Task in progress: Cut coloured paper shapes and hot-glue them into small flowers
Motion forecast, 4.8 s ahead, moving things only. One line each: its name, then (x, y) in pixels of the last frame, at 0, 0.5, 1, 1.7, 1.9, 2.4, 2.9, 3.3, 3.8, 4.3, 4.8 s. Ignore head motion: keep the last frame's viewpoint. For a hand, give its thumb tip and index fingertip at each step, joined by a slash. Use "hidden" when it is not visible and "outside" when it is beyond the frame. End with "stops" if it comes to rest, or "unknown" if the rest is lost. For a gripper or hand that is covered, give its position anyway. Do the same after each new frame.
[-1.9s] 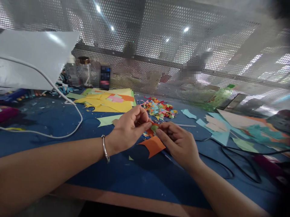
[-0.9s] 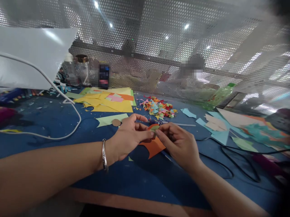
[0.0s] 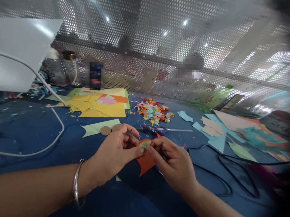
small orange and green paper flower: (145, 144) (146, 142) (140, 139) (143, 146) (144, 148) (143, 148) (145, 148) (142, 142) (133, 127) (132, 126) (131, 124)
blue hot glue gun: (154, 130) (154, 130) (154, 130) (154, 130) (154, 130) (154, 130) (154, 130) (154, 130) (154, 130) (160, 137) (172, 126)
left hand: (151, 149)/(137, 137) (152, 142)/(138, 134) (143, 138)/(133, 133) (146, 148)/(135, 140) (147, 151)/(137, 141) (148, 151)/(137, 142) (146, 152)/(148, 150) (140, 145)/(139, 145) (133, 132)/(129, 129) (132, 130)/(129, 128) (131, 128)/(128, 126)
right hand: (147, 146)/(148, 153) (151, 143)/(150, 151) (144, 143)/(143, 145) (149, 145)/(148, 147) (150, 145)/(148, 148) (151, 145)/(149, 149) (151, 146)/(151, 145) (150, 143)/(152, 138) (163, 138)/(165, 138) (162, 143)/(165, 141) (173, 130)/(176, 131)

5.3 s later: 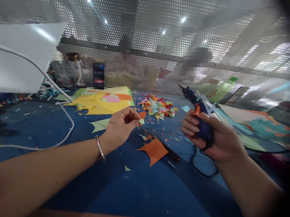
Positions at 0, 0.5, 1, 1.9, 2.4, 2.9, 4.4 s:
blue hot glue gun: (198, 105) (200, 110) (183, 122) (177, 127) (176, 127) (176, 128) (173, 125)
right hand: (196, 113)/(194, 118) (191, 114)/(189, 124) (171, 130)/(176, 140) (165, 135)/(161, 135) (166, 133)/(160, 136) (165, 133)/(160, 134) (165, 125)/(169, 134)

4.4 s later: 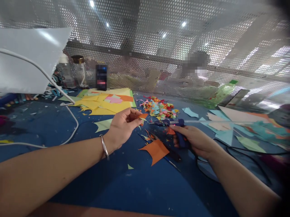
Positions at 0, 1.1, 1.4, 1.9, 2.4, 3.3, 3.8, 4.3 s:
small orange and green paper flower: (143, 117) (148, 131) (148, 131) (150, 131) (153, 133) (150, 128) stops
blue hot glue gun: (174, 125) (164, 123) stops
left hand: (145, 121)/(141, 116) (152, 134)/(149, 129) (150, 133)/(149, 127) (152, 133)/(147, 131) (156, 132)/(149, 135) (149, 126)/(145, 128) (150, 125)/(143, 127) (153, 125)/(146, 124)
right hand: (167, 126)/(171, 135) (154, 136)/(151, 134) (154, 133)/(151, 137) (154, 132)/(150, 136) (156, 132)/(154, 137) (156, 129)/(152, 133) (151, 133)/(148, 133) (152, 133)/(149, 130)

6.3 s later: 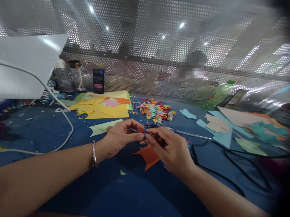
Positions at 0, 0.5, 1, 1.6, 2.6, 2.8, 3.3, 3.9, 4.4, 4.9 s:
small orange and green paper flower: (144, 132) (142, 133) (142, 134) (141, 136) (144, 136) (142, 136) (142, 136) (142, 133) (139, 129) (137, 124)
blue hot glue gun: (159, 126) (159, 126) (159, 126) (159, 126) (159, 126) (159, 126) (159, 126) (159, 126) (159, 126) (166, 130)
left hand: (148, 137)/(143, 130) (148, 139)/(141, 132) (148, 141)/(142, 133) (147, 143)/(141, 134) (146, 139)/(143, 135) (144, 137)/(142, 134) (140, 134)/(141, 134) (140, 134)/(139, 133) (139, 129)/(134, 126) (134, 124)/(132, 123)
right hand: (147, 135)/(145, 134) (147, 135)/(144, 136) (146, 135)/(143, 140) (145, 136)/(143, 139) (146, 137)/(143, 141) (145, 138)/(143, 140) (145, 140)/(143, 139) (154, 135)/(152, 136) (170, 135)/(177, 140) (167, 135)/(174, 137)

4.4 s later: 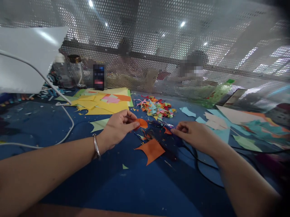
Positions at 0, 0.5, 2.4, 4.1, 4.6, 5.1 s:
blue hot glue gun: (169, 127) (169, 125) (176, 123) hidden (173, 125) (167, 124)
left hand: (141, 124)/(136, 121) (137, 118)/(134, 118) (137, 120)/(133, 116) (138, 125)/(137, 124) (136, 126)/(137, 124) (137, 122)/(138, 120)
right hand: (171, 130)/(178, 136) (169, 131)/(175, 133) (165, 130)/(175, 142) unknown

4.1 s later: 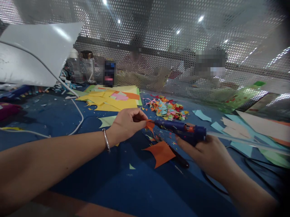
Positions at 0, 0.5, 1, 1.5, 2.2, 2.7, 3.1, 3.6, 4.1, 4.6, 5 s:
small orange and green paper flower: (150, 125) (149, 126) (153, 124) (158, 127) (159, 134) (149, 141) (144, 140) stops
blue hot glue gun: hidden (189, 128) (181, 126) (176, 128) stops
orange paper offcut with curved cuts: (161, 153) (161, 153) (161, 153) (161, 153) (161, 153) (161, 153) (159, 152) (155, 158) stops
yellow paper strip: (117, 145) (117, 145) (117, 145) (117, 145) (117, 145) (117, 145) (117, 145) (117, 145) (118, 140) (118, 140) (114, 138)
dark-handled scissors: (175, 154) (175, 154) (175, 154) (175, 154) (175, 154) (175, 154) (175, 154) (175, 154) (175, 154) (175, 154) (169, 143)
left hand: (148, 125)/(147, 123) (146, 125)/(147, 123) (148, 121)/(149, 119) (154, 125)/(152, 124) (162, 135)/(158, 125) (150, 142)/(150, 133) (137, 116)/(139, 115) (129, 130)/(123, 128) (123, 137)/(120, 136) (127, 139)/(121, 135) (120, 138)/(119, 137)

